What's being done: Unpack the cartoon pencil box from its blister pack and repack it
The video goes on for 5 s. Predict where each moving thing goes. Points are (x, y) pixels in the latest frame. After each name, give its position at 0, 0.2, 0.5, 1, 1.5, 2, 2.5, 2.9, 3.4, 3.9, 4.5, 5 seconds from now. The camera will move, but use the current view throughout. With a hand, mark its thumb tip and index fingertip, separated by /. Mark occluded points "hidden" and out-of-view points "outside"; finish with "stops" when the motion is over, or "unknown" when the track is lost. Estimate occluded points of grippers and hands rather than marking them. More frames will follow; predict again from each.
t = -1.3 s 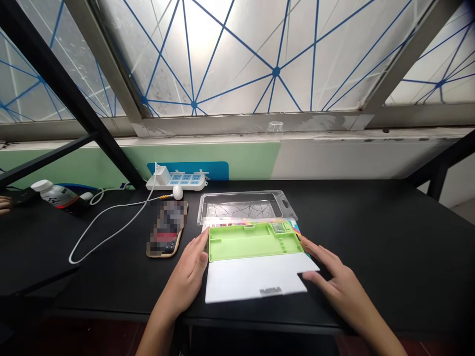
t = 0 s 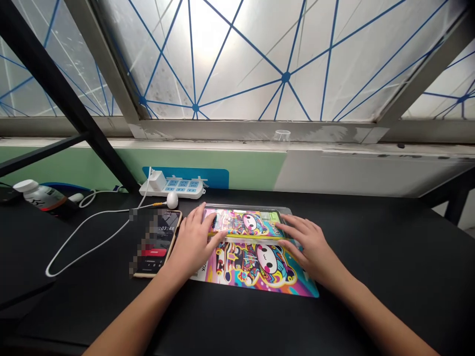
green cartoon pencil box: (243, 223) (245, 222) (239, 219) (231, 217) (224, 230) (231, 235) (229, 235) (232, 239) (239, 249) (251, 252) hidden hidden
clear plastic blister tray: (249, 222) (249, 220) (244, 219) (235, 218) (229, 232) (235, 236) (234, 237) (237, 241) (243, 250) (256, 253) hidden hidden
cartoon printed backing card: (254, 265) (254, 265) (254, 267) (269, 296) (310, 255) (324, 248) (343, 250) (337, 257) (332, 261) (325, 261) (248, 254) (258, 253)
left hand: (223, 231)/(215, 214) (229, 233)/(224, 213) (232, 234)/(231, 216) (227, 228)/(224, 212) (228, 233)/(225, 225) (229, 238)/(230, 225) (227, 240)/(230, 225) (234, 247)/(236, 230) (250, 267)/(249, 238) (219, 227)/(223, 211) (197, 214)/(207, 204) (210, 220)/(201, 202)
right hand: (281, 240)/(277, 226) (269, 263)/(264, 249) (247, 313)/(237, 257) (260, 258)/(268, 255) (293, 225)/(306, 236) (284, 227)/(288, 228) (301, 226)/(305, 224) (293, 231)/(296, 230) (286, 233)/(289, 233) (297, 234)/(298, 228) (222, 229)/(226, 218) (302, 236)/(301, 227)

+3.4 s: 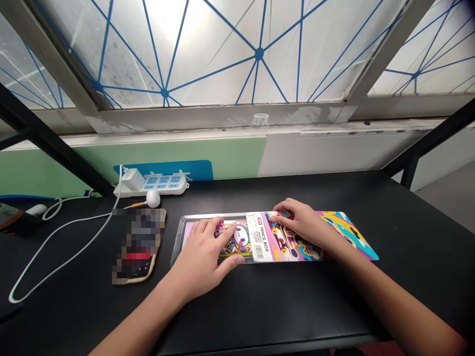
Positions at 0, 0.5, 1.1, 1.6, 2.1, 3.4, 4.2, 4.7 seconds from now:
green cartoon pencil box: (226, 238) (237, 239) hidden hidden (244, 216) (238, 225) (227, 222) (221, 221)
clear plastic blister tray: (230, 238) (242, 240) hidden hidden (246, 209) (241, 224) (230, 222) (223, 220)
cartoon printed backing card: (310, 236) (311, 234) (249, 234) (251, 235) (252, 225) (240, 205) (242, 219) (285, 215)
left hand: (238, 253)/(236, 226) (202, 220)/(207, 202) (177, 209)/(189, 198) (194, 214)/(183, 197) (185, 207)/(201, 206) (219, 236)/(212, 202) (224, 239)/(221, 211) (219, 235)/(210, 209)
right hand: (270, 216)/(274, 215) (281, 215)/(281, 209) (208, 221)/(211, 210) (285, 216)/(284, 208) (293, 219)/(306, 216) (261, 234)/(264, 197) (235, 249)/(226, 224) (277, 240)/(266, 218)

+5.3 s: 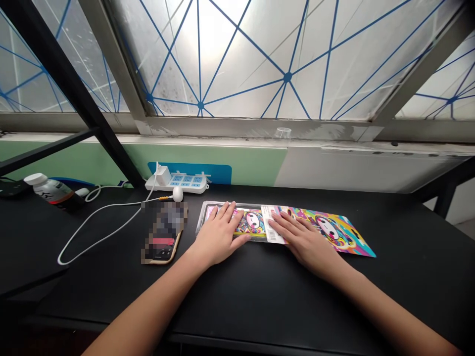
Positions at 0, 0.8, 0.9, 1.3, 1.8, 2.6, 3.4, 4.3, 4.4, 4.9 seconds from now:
green cartoon pencil box: (243, 222) (246, 209) (247, 210) (245, 210) (246, 209) (259, 252) (266, 263) (265, 254) (263, 255) (257, 253)
clear plastic blister tray: (247, 222) (250, 209) (251, 210) (248, 209) (248, 209) (251, 212) stops
cartoon printed backing card: (318, 230) (257, 247) (257, 249) stops
left hand: (249, 234)/(242, 211) (242, 215)/(241, 202) (242, 216)/(241, 202) (243, 216)/(240, 202) (239, 214)/(239, 199) (220, 263)/(232, 252) (222, 279)/(215, 230) (221, 264)/(221, 254) (221, 261)/(220, 251) (222, 272)/(211, 228)
right hand: (286, 237)/(269, 221) (222, 281)/(218, 252) (221, 269)/(215, 247) (256, 219)/(253, 218) (258, 213)/(263, 201) (300, 268)/(284, 258) (300, 228)/(296, 229) (306, 253)/(301, 235) (300, 246)/(297, 233) (257, 243)/(257, 238)

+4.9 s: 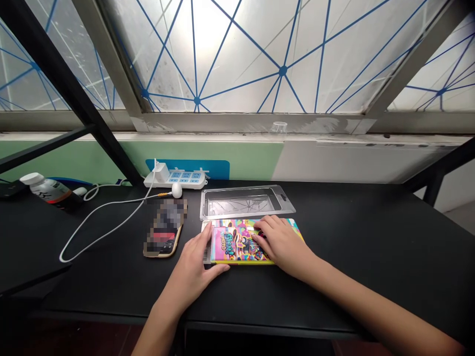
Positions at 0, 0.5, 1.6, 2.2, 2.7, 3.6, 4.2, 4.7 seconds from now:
green cartoon pencil box: (256, 244) (254, 243) (256, 240) (249, 194) (246, 203) (236, 203) (232, 220) (230, 218)
clear plastic blister tray: (246, 202) (246, 202) (246, 202) (246, 202) (250, 199) (241, 204) (238, 219) (238, 218)
cartoon printed backing card: (254, 232) (254, 232) (254, 232) (254, 232) (254, 232) (277, 271) (319, 235) (332, 231)
left hand: (223, 263)/(211, 222) (220, 254)/(214, 223) (212, 252)/(207, 223) (229, 206)/(216, 180) (226, 211)/(218, 196) (237, 207)/(232, 196) (238, 217)/(233, 213) (239, 221)/(231, 211)
right hand: (256, 235)/(256, 230) (256, 231)/(256, 227) (299, 257)/(295, 231) (287, 206)/(284, 191) (279, 214)/(274, 206) (256, 244)/(264, 244) (299, 213)/(312, 224) (302, 208)/(314, 220)

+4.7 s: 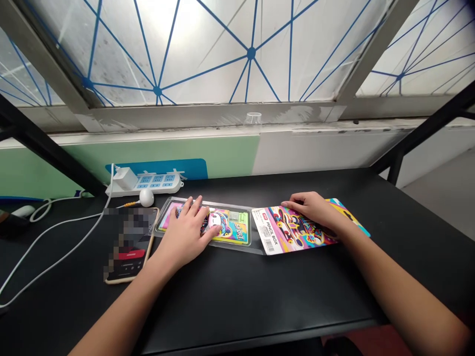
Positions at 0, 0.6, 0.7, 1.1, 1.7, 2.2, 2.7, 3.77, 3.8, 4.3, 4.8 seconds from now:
green cartoon pencil box: (208, 223) (221, 227) (224, 230) (231, 228) (231, 223) (231, 217) (230, 223) (230, 228) (230, 231) (219, 226) (208, 222)
clear plastic blister tray: (212, 225) (224, 228) (227, 231) (228, 232) (225, 227) (223, 223) (228, 227) (227, 230) (228, 233) (216, 228) (206, 224)
cartoon printed backing card: (310, 226) (288, 231) (284, 233) (295, 230) (241, 227) (238, 225) (235, 236) (234, 215) (233, 215) (230, 218) (264, 216)
left hand: (217, 226)/(209, 214) (235, 236)/(229, 217) (237, 236)/(235, 217) (182, 197)/(196, 192) (209, 212)/(206, 200) (216, 224)/(212, 225) (224, 237)/(218, 209) (216, 233)/(214, 221) (217, 235)/(214, 222) (226, 238)/(213, 203) (225, 238)/(214, 205)
right hand: (281, 203)/(294, 213) (269, 204)/(282, 216) (267, 205)/(279, 218) (279, 221)/(277, 211) (220, 218)/(226, 209) (254, 223)/(259, 224) (243, 242)/(250, 244) (248, 226)/(240, 217) (247, 228)/(239, 218) (243, 249)/(232, 220) (233, 246)/(225, 211)

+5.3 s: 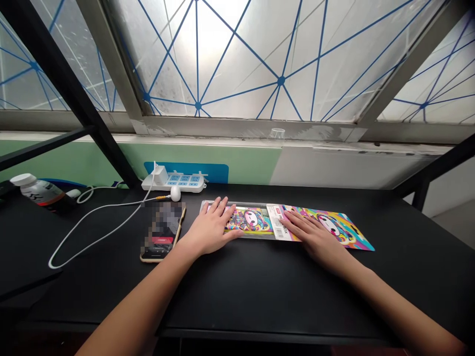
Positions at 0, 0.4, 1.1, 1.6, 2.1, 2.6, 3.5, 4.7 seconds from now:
green cartoon pencil box: (243, 220) (241, 212) (246, 212) (240, 213) (242, 211) (261, 260) (262, 264) (256, 255)
clear plastic blister tray: (248, 221) (245, 212) (250, 212) (242, 211) (246, 214) stops
cartoon printed backing card: (318, 226) (347, 229) (261, 246) (260, 243) stops
left hand: (242, 230)/(236, 207) (230, 216)/(227, 201) (236, 218)/(235, 205) (236, 220)/(234, 205) (222, 212)/(222, 191) (220, 273)/(222, 250) (229, 278)/(211, 234) (222, 273)/(207, 232)
right hand: (302, 233)/(280, 220) (329, 233)/(306, 213) (231, 256)/(226, 247) (257, 217)/(257, 205) (263, 214)/(266, 209) (299, 276)/(288, 268) (308, 238)/(296, 241) (249, 242)/(250, 240)

